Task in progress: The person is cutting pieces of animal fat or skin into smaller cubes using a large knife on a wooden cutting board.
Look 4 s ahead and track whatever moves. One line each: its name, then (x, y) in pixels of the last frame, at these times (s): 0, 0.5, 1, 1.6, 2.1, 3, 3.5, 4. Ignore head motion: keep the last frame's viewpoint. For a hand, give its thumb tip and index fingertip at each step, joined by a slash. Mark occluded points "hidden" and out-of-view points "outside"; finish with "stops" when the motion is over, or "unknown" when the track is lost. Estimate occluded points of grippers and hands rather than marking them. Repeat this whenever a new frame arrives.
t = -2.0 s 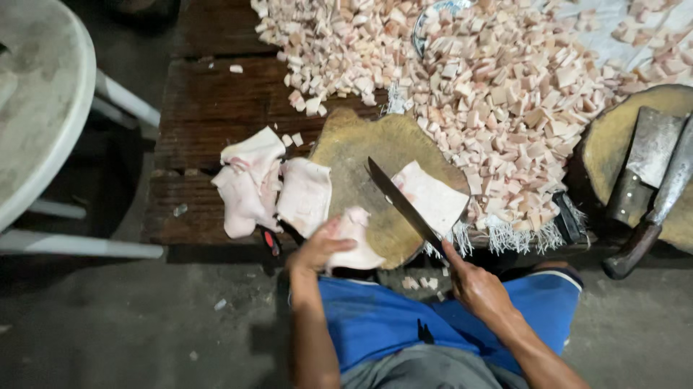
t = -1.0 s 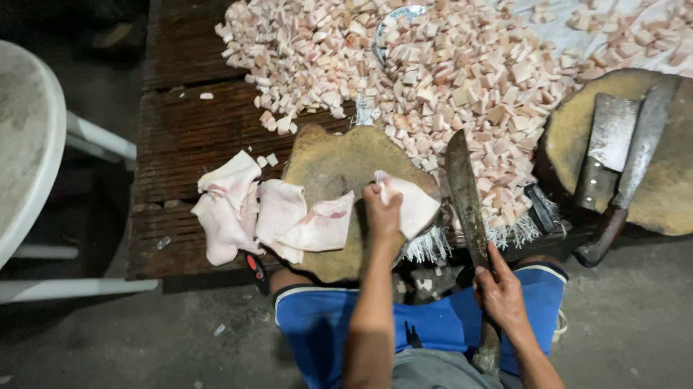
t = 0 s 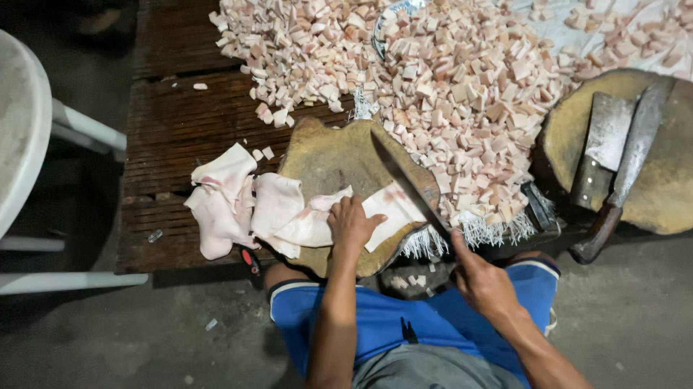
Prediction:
large dark machete: (417, 194) (414, 196) (432, 163) (422, 198) (421, 188) (410, 200) (478, 135) (398, 207)
squarish pork skin slab: (391, 213) (391, 216) (391, 218) (376, 229) (391, 206) (394, 217) (390, 207) (395, 221)
left hand: (384, 218)/(358, 199) (385, 222)/(371, 204) (381, 219)/(371, 208) (376, 225)/(369, 215) (371, 203)/(358, 192) (382, 216)/(379, 202) (358, 206)/(351, 195) (386, 213)/(377, 200)
right hand: (461, 271)/(458, 230) (459, 272)/(453, 236) (467, 244)/(466, 209) (468, 271)/(463, 234) (462, 268)/(460, 232) (455, 264)/(450, 229) (498, 256)/(519, 221) (444, 269)/(437, 233)

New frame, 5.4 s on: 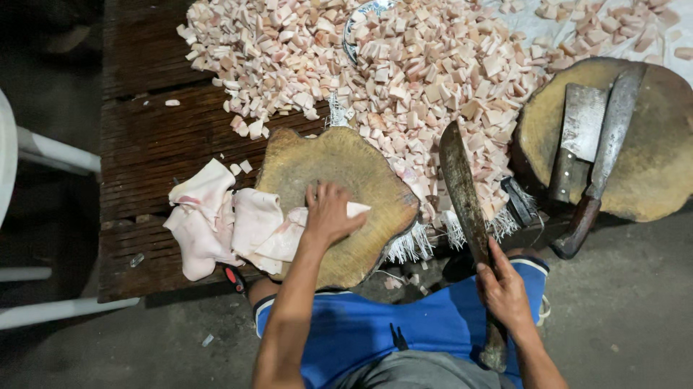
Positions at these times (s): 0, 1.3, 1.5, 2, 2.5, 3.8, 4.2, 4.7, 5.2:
large dark machete: (470, 216) (473, 152) (411, 199) (440, 180) (477, 157) (442, 196) (435, 168) (421, 183) (406, 202)
long white pork skin strip: hidden (312, 219) (312, 219) (312, 219) (312, 219) (390, 207) (389, 210) (387, 212) (390, 216)
left hand: (364, 215)/(349, 195) (387, 215)/(379, 208) (388, 211)/(377, 206) (388, 213)/(379, 207) (382, 220)/(372, 213) (385, 212)/(383, 204) (374, 218)/(371, 211) (377, 216)/(376, 208) (386, 215)/(377, 211)
right hand: (480, 267)/(489, 239) (478, 259)/(494, 229) (456, 266)/(450, 230) (454, 265)/(446, 232) (474, 270)/(482, 241) (467, 261)/(472, 230) (477, 268)/(484, 235) (461, 265)/(461, 232) (453, 269)/(447, 236)

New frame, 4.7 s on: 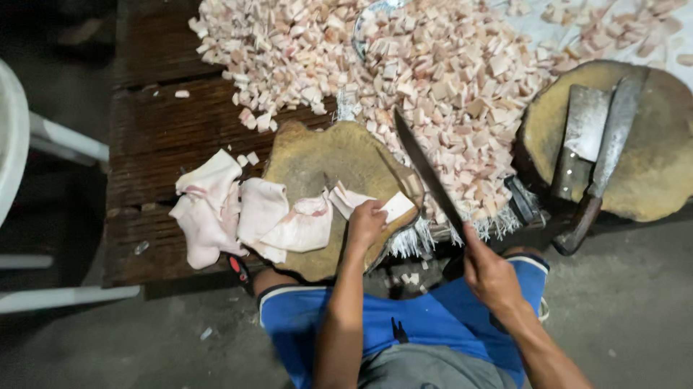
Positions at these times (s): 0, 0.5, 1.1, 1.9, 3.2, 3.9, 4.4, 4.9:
large dark machete: (433, 179) (418, 197) (422, 192) (453, 190) (416, 198) (422, 201) (427, 212) (453, 198)
pork skin strip: (352, 198) (352, 198) (359, 198) (364, 189) (407, 201) (403, 212) hidden hidden
pork skin strip with pink spot: (340, 204) (340, 204) (340, 204) (340, 204) (340, 204) (340, 204) (366, 207) (381, 206)
left hand: (386, 212)/(385, 204) (396, 210)/(387, 206) (376, 205)/(358, 199) (368, 204)/(361, 192) (399, 223)/(389, 202) (399, 226)/(386, 205) (350, 216)/(343, 197) (374, 202)/(370, 193)
right hand: (470, 261)/(471, 227) (461, 264)/(457, 231) (460, 270)/(459, 234) (483, 254)/(486, 223) (469, 272)/(463, 236) (464, 274)/(463, 239) (479, 281)/(474, 246) (478, 252)/(481, 225)

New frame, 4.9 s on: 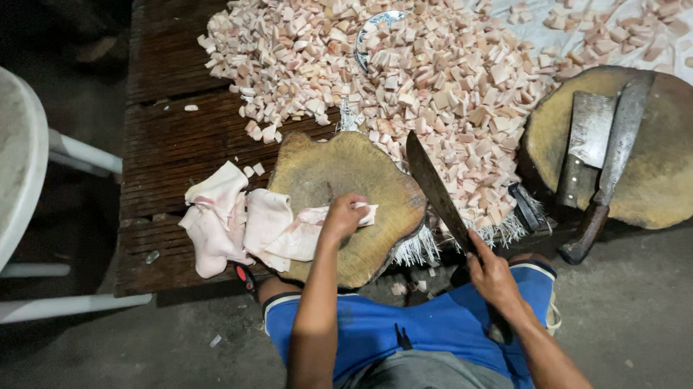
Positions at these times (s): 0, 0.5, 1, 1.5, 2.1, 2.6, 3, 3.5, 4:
large dark machete: (444, 203) (433, 197) (417, 205) (421, 214) (404, 213) (407, 231) (432, 187) (437, 207) (452, 204)
pork skin slab with red mark: (299, 237) (299, 237) (299, 237) (299, 237) (299, 237) (296, 235) (301, 233) (341, 223) (385, 210)
pork skin strip with pink spot: (366, 214) (404, 214) (398, 218) (403, 216) (397, 220) hidden hidden hidden hidden
left hand: (367, 210)/(363, 200) (386, 219)/(385, 213) (385, 222)/(384, 216) (390, 221)/(386, 216) (391, 221)/(383, 221) (340, 215)/(336, 204) (334, 223)/(310, 202) (347, 221)/(337, 214) (366, 210)/(367, 203)
right hand: (471, 257)/(473, 229) (467, 266)/(469, 233) (465, 279)/(459, 241) (469, 276)/(461, 241) (461, 288)/(447, 249) (470, 298)/(459, 260) (470, 256)/(469, 224) (465, 267)/(467, 239) (477, 266)/(481, 239)

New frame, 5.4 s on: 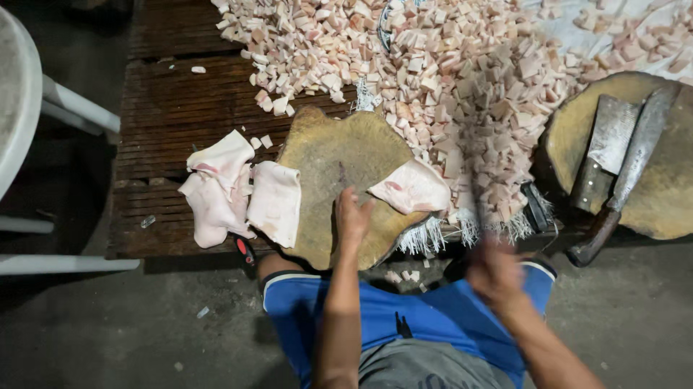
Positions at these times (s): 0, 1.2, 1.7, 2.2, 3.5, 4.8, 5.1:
large dark machete: (476, 162) (427, 173) (413, 191) (397, 203) (460, 197) (479, 192) (425, 188)
pork skin slab with red mark: (413, 188) (413, 188) (413, 188) (413, 188) (423, 181) (417, 190) (391, 207)
left hand: (372, 202)/(352, 189) (370, 218)/(370, 215) (370, 221)/(369, 216) (374, 222)/(370, 223) (398, 193)/(399, 182) (399, 185)/(389, 180) (377, 207)/(372, 201)
right hand: (463, 265)/(458, 232) (469, 264)/(472, 229) (457, 267)/(454, 232) (445, 278)/(438, 239) (472, 250)/(478, 223) (487, 256)/(499, 227) (460, 266)/(462, 230)

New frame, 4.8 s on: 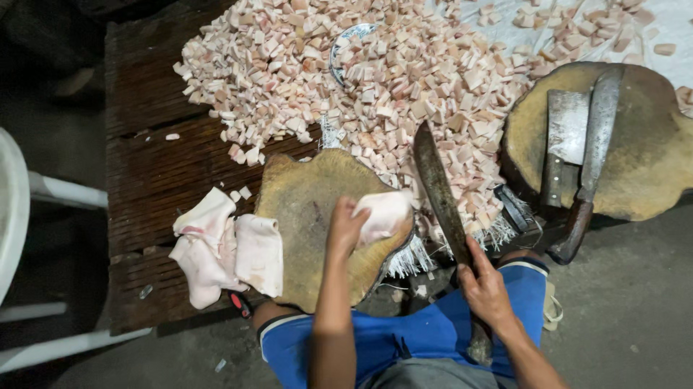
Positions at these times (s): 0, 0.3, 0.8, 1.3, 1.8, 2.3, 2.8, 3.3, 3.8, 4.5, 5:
large dark machete: (445, 205) (391, 210) (428, 154) (387, 206) (380, 217) (391, 204) (375, 201) (376, 228) (364, 207) (393, 167) (350, 215)
pork skin slab with red mark: (382, 214) (364, 233) (362, 227) (360, 233) (357, 237) (363, 232) (365, 232) (371, 247) (359, 228) (357, 230) (371, 235)
left hand: (370, 209)/(359, 206) (353, 233)/(348, 227) (349, 233)/(347, 226) (348, 243)/(345, 233) (346, 243)/(344, 234) (352, 227)/(350, 221) (348, 236)/(345, 235) (355, 237)/(353, 230) (343, 231)/(343, 226) (335, 236)/(326, 233) (361, 224)/(352, 216)
right hand: (463, 267)/(470, 237) (438, 283)/(432, 246) (459, 273)/(472, 243) (431, 273)/(425, 239) (443, 285)/(431, 250) (441, 281)/(434, 246) (445, 288)/(436, 248) (424, 282)/(415, 246) (418, 266)/(406, 231) (449, 277)/(454, 243) (414, 272)/(394, 236)

